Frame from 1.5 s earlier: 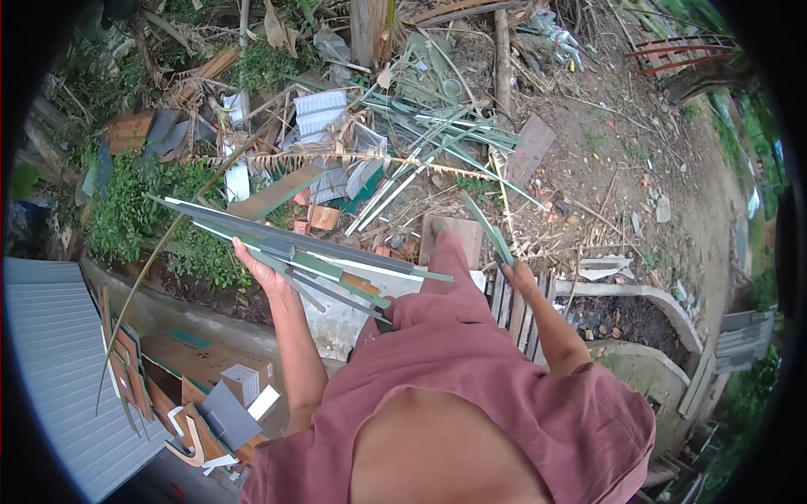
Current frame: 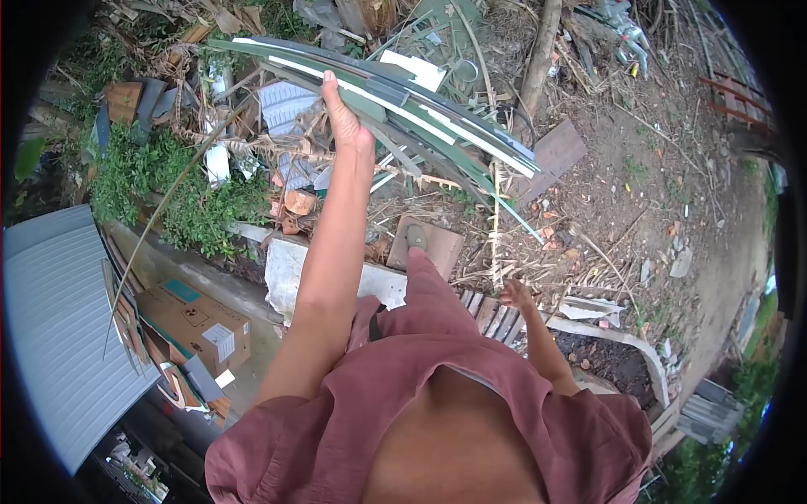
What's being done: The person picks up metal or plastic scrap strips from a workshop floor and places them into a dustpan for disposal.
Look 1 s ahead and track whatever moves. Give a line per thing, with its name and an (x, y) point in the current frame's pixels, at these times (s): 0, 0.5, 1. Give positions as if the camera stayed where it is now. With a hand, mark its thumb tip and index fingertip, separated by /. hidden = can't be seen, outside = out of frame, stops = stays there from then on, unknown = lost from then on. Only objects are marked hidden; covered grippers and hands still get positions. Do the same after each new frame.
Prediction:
large bundle of long green, gray and white scrap strips: (378, 101) (439, 124) (439, 124)
left hand: (330, 75)/(349, 67) (346, 294)/(337, 292) (335, 387)/(339, 386)
right hand: (504, 283)/(502, 283) (489, 266)/(489, 267) (400, 228)/(402, 225)

